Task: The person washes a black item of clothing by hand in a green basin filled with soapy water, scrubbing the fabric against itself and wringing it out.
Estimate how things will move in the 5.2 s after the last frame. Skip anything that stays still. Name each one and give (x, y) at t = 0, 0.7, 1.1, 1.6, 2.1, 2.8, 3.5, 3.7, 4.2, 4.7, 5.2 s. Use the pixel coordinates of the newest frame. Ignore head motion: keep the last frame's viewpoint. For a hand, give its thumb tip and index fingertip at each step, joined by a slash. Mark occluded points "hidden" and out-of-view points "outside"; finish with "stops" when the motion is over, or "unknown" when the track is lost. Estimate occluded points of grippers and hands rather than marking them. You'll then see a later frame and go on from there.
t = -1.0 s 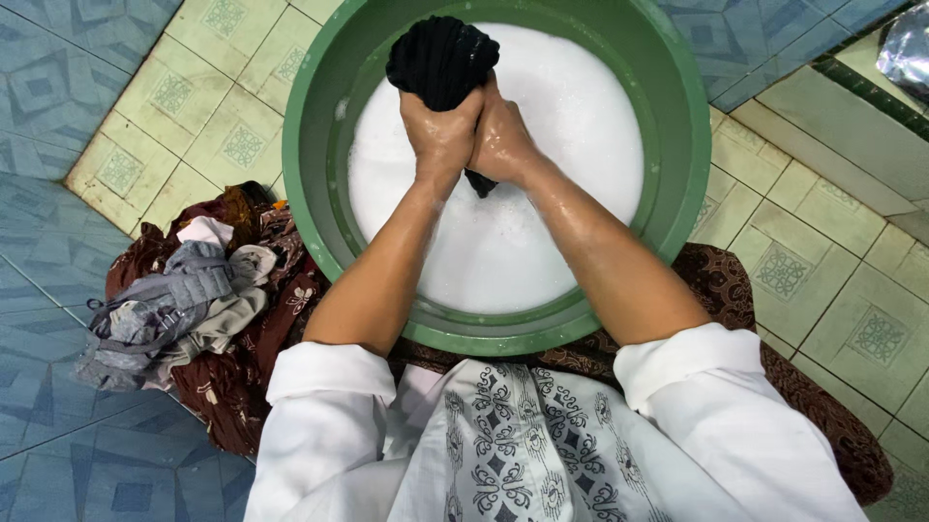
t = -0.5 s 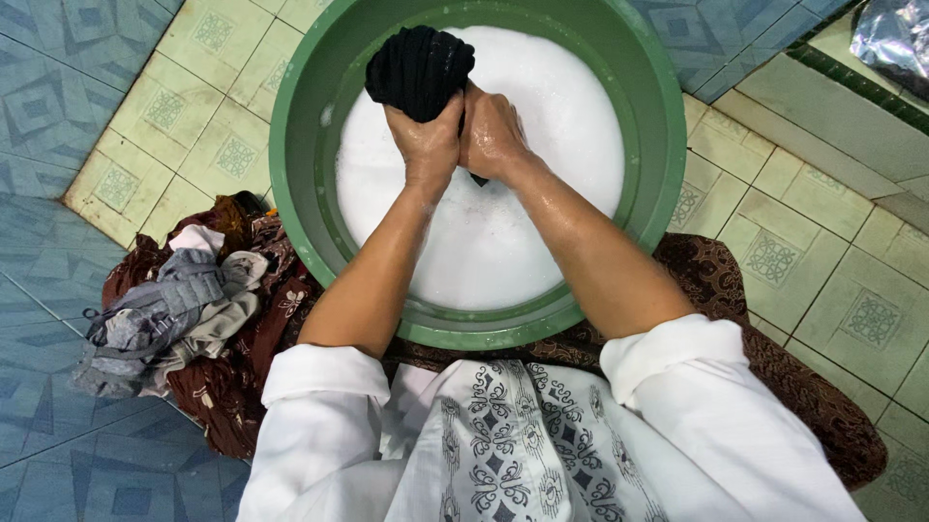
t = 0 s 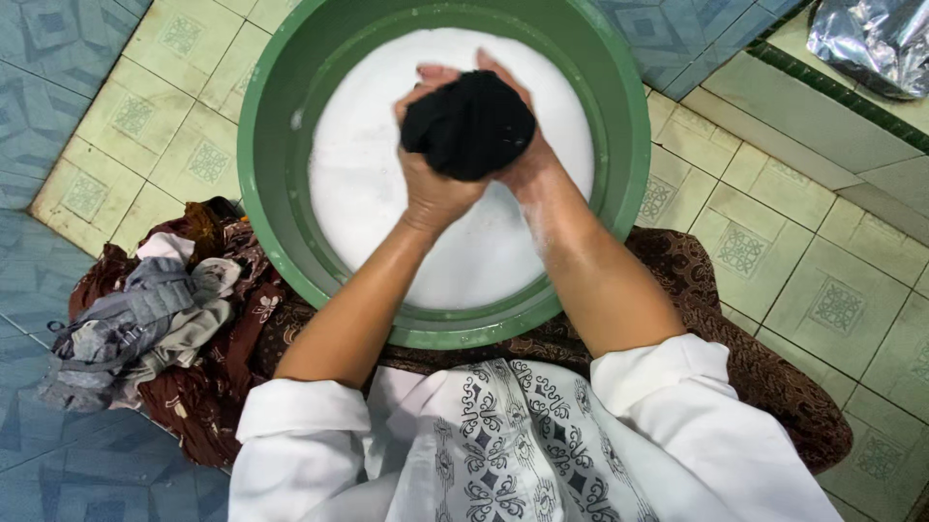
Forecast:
black garment: (467, 125) (455, 93) (416, 92) (409, 132) (365, 159) (106, 346) (155, 369) stops
left hand: (502, 145)/(454, 92) (490, 119)/(447, 88) (442, 120)/(381, 91) (388, 172)/(377, 144) (277, 234)/(273, 168) outside (168, 295)/(94, 284) (304, 215)/(231, 164) (389, 106)/(322, 54) (367, 96)/(300, 65) (389, 89)/(320, 36)
right hand: (478, 74)/(448, 61) (484, 85)/(463, 93) (466, 95)/(449, 69) (443, 155)/(407, 105) (412, 158)/(393, 138) (144, 348)/(137, 299) (226, 316)/(157, 268) (310, 216)/(242, 159) (495, 133)/(520, 52) (524, 136)/(569, 54) (481, 136)/(501, 51)

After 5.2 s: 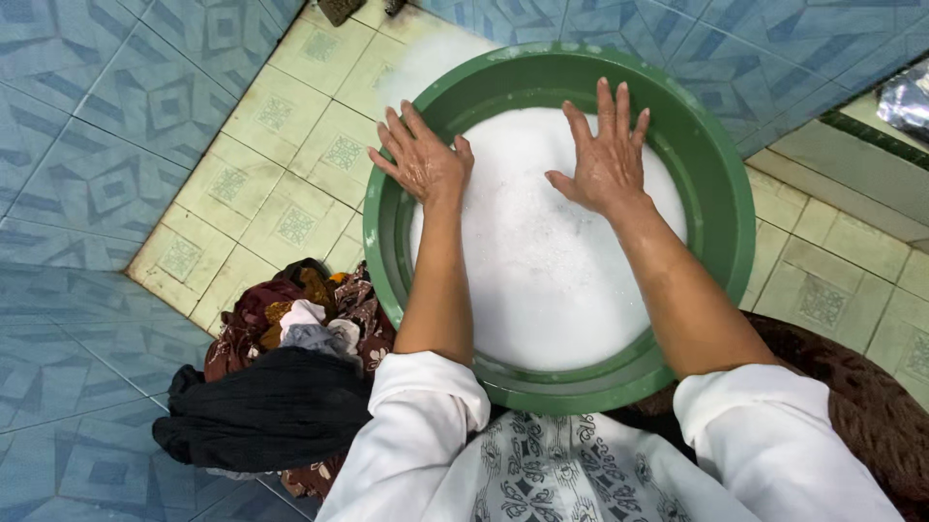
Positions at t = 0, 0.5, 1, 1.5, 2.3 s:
green plastic basin: (559, 228) (553, 227) (533, 231) (503, 204) (503, 195)
left hand: (462, 142)/(405, 100) (436, 144)/(389, 118) (391, 130)/(356, 119) (389, 123)/(344, 74) (391, 117)/(359, 80)
right hand: (549, 181)/(567, 105) (506, 147)/(504, 76) (445, 126)/(420, 68) (447, 96)/(431, 33) (427, 61)/(460, 35)

